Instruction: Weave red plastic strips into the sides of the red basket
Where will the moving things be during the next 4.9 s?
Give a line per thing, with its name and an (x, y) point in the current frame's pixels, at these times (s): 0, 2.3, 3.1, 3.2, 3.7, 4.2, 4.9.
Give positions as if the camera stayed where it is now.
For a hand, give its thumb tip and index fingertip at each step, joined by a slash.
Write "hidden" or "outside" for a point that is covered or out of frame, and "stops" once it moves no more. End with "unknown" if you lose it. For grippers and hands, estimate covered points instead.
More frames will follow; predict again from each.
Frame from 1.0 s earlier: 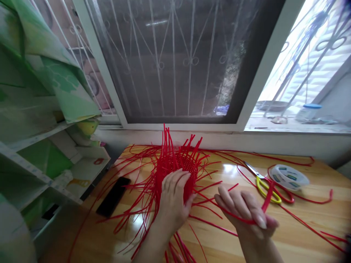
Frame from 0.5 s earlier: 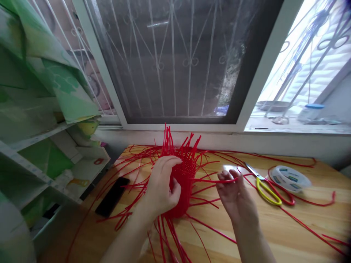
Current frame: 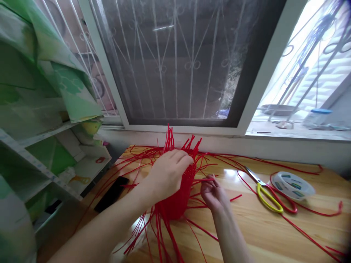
red woven basket: (175, 186) (193, 184) (185, 188) stops
red plastic strip: (210, 180) (224, 178) (190, 145) (184, 153) (183, 214) (168, 220) (165, 211)
left hand: (183, 170)/(192, 167) (184, 166)/(183, 176) (171, 178)/(170, 190) (169, 180)/(167, 193) (162, 188)/(165, 197) (162, 189)/(162, 202) (161, 191)/(161, 201)
right hand: (208, 172)/(214, 177) (227, 168)/(225, 168) (188, 143)/(193, 139) (185, 157)/(185, 154) (178, 204)/(170, 200) (170, 212)/(161, 214) (171, 204)/(159, 202)

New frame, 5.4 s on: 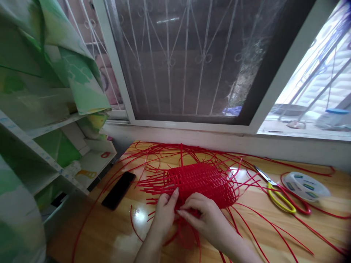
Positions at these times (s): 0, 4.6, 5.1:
red woven basket: (200, 186) (200, 193) (196, 197)
left hand: (178, 189)/(174, 202) (174, 189)/(177, 196) (174, 189)/(176, 189)
right hand: (180, 211)/(179, 213) (190, 205)/(176, 203) (181, 170)/(182, 172)

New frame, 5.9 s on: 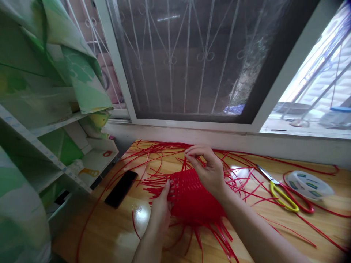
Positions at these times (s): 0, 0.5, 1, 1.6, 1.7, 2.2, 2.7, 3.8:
red woven basket: (197, 196) (198, 197) (198, 200) (188, 170) (179, 177) (179, 184) (181, 184) (190, 182)
left hand: (170, 180)/(174, 179) (180, 184)/(178, 181) (180, 179)/(181, 179) (181, 163)/(182, 163) (185, 168)/(186, 171) (180, 174)/(182, 173) (177, 178)/(179, 174) (180, 184)/(177, 186)
right hand: (188, 156)/(187, 157) (192, 176)/(190, 172) (193, 177)/(190, 174) (204, 175)/(205, 160) (196, 182)/(197, 169) (190, 167)/(183, 159) (202, 175)/(199, 167) (189, 203)/(178, 200)

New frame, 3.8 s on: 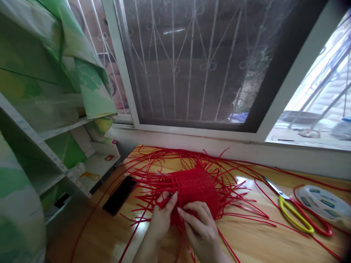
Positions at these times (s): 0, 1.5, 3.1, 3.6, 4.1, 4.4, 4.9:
red woven basket: (190, 193) (191, 198) (188, 203) (189, 201) (187, 199) (188, 200) (190, 200)
left hand: (179, 194)/(176, 195) (178, 200)/(178, 195) (169, 201)/(172, 193) unknown
right hand: (187, 215)/(177, 212) (198, 149)/(199, 152) (176, 183)/(178, 187) (177, 189)/(172, 184) (193, 206)/(184, 201) (194, 215)/(187, 217) (184, 214)/(180, 220)

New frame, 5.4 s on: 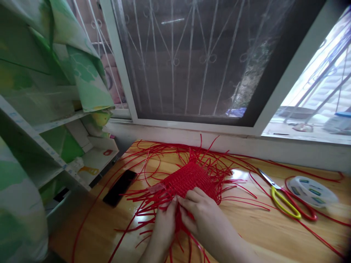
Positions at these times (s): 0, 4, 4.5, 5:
right hand: (182, 208)/(174, 202) (178, 176)/(179, 166) (184, 181)/(188, 178) (180, 185)/(182, 189)

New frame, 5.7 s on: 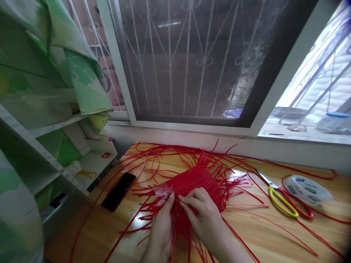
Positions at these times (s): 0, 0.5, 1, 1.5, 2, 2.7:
red woven basket: (194, 191) (194, 199) (191, 197) (174, 180) (182, 181) (181, 182)
left hand: (175, 195)/(177, 192) (179, 197)/(179, 191) (170, 188)/(173, 186) (186, 160)/(181, 161) (196, 173)/(184, 170) (187, 181)/(173, 178)
right hand: (185, 202)/(178, 204) (178, 188)/(177, 177) (179, 169)/(177, 167) (177, 194)/(195, 168) (182, 189)/(202, 176) (192, 185)/(198, 171)

